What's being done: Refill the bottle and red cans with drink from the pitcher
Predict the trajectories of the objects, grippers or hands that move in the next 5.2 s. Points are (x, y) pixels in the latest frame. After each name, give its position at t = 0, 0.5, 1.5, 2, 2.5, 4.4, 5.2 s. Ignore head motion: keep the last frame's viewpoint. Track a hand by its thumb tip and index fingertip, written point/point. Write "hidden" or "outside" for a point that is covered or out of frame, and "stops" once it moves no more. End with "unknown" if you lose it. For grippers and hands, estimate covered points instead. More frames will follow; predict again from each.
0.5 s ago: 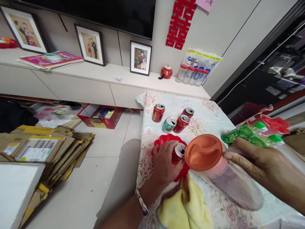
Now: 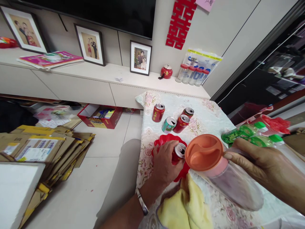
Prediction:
clear pitcher with orange lid: (223, 171) (223, 171) (223, 171) (223, 171) hidden hidden (230, 155)

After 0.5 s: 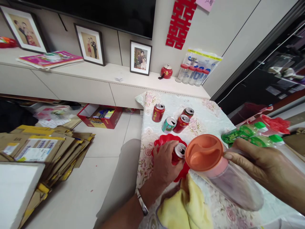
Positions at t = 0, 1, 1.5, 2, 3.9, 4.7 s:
clear pitcher with orange lid: (223, 171) (224, 171) (224, 171) hidden hidden (230, 155)

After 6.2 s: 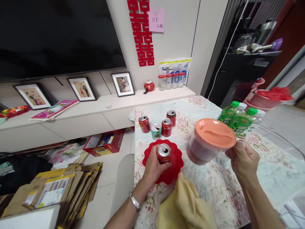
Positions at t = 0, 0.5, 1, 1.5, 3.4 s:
clear pitcher with orange lid: (210, 142) (210, 142) (209, 141) (208, 141) (196, 155)
left hand: (170, 164)/(163, 148) (142, 154)/(142, 146) (154, 149)/(157, 140) (171, 162)/(165, 142) (172, 160)/(165, 143)
right hand: (235, 141)/(237, 154) (229, 149)/(237, 156) (231, 147)/(236, 155) (230, 145)/(236, 158) (208, 143)/(224, 153)

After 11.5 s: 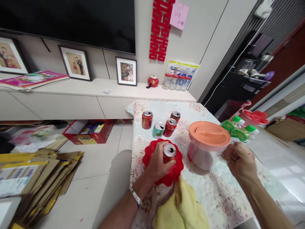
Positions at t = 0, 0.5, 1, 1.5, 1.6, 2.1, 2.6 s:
red drink can: (169, 154) (168, 154) (168, 154) (168, 155) (167, 154) (168, 155) (168, 164)
left hand: (173, 160)/(169, 144) (173, 161)/(168, 144) (174, 162)/(169, 144) (173, 162)/(168, 144) (173, 162)/(168, 144) (172, 163)/(169, 145) (179, 172)/(168, 150)
right hand: (234, 142)/(239, 157) (232, 147)/(229, 158) (232, 151)/(229, 162) (231, 151)/(227, 160) (231, 152)/(226, 159) (225, 180)/(221, 176) (204, 192)/(202, 187)

